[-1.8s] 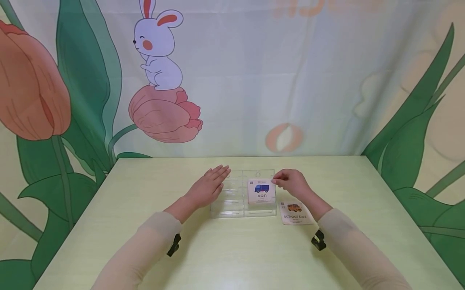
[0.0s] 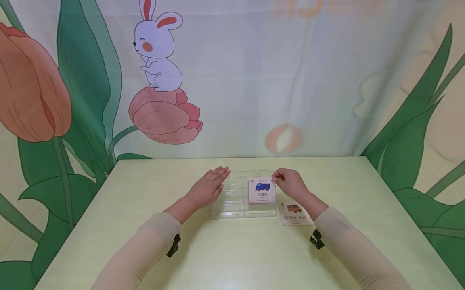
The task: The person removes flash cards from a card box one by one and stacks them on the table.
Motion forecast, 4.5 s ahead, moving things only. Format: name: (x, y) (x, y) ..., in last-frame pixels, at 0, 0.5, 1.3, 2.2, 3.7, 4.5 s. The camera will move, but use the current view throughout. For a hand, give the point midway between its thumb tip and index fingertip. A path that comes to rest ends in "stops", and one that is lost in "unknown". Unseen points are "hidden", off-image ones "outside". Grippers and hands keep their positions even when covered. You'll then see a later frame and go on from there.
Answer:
white van flash card: (262, 191) (262, 187) (264, 179) (277, 172) (298, 205) (296, 211)
right hand: (264, 175) (264, 172) (267, 165) (280, 159) (295, 187) (292, 193)

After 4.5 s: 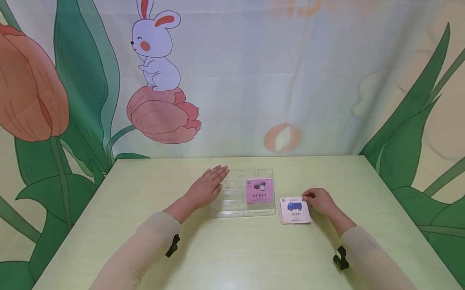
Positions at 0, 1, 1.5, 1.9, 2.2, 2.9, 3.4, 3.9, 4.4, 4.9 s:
right hand: (291, 192) (290, 196) (290, 196) (290, 196) (290, 195) (292, 183) (286, 176) (274, 174) (265, 175) (262, 176)

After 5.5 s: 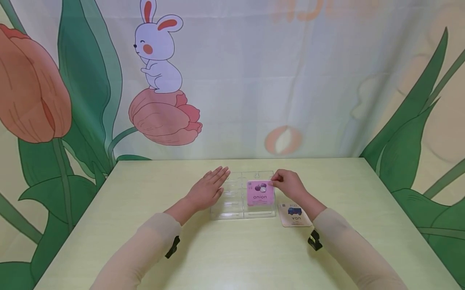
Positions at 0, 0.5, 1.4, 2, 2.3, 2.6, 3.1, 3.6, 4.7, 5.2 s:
pink onion flash card: (260, 193) (261, 192) (261, 191) (261, 190) (262, 189) (262, 186) (263, 185) (263, 183) (268, 173) (275, 172)
right hand: (262, 178) (263, 178) (263, 177) (263, 176) (263, 174) (263, 172) (263, 170) (264, 168) (269, 161) (276, 159)

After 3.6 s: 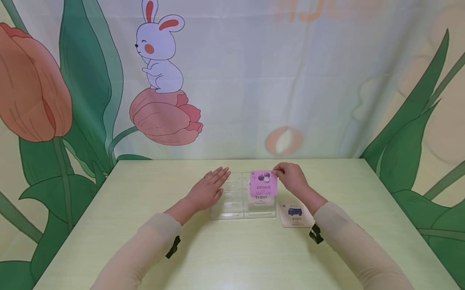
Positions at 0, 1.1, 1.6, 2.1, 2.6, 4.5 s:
pink onion flash card: (264, 183) (269, 173) (276, 172) (284, 177) (293, 183) (295, 211)
right hand: (264, 169) (270, 161) (276, 160) (284, 164) (292, 168) (291, 194)

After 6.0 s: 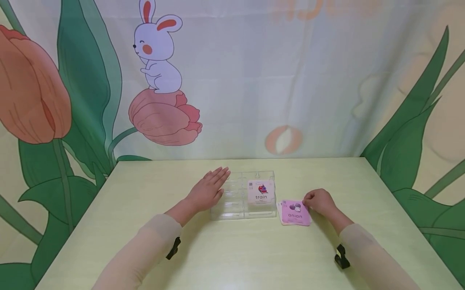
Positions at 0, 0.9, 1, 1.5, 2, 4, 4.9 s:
right hand: (291, 197) (290, 196) (290, 196) (289, 191) (279, 177) (263, 178) (263, 178)

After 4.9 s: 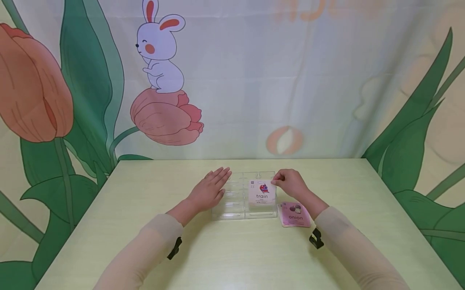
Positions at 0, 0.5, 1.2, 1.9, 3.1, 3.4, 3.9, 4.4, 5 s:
white train flash card: (262, 193) (262, 192) (262, 191) (263, 185) (265, 178) (266, 176) (269, 172) (278, 168) (294, 173)
right hand: (264, 178) (264, 178) (264, 176) (264, 171) (266, 165) (267, 163) (270, 160) (279, 156) (292, 160)

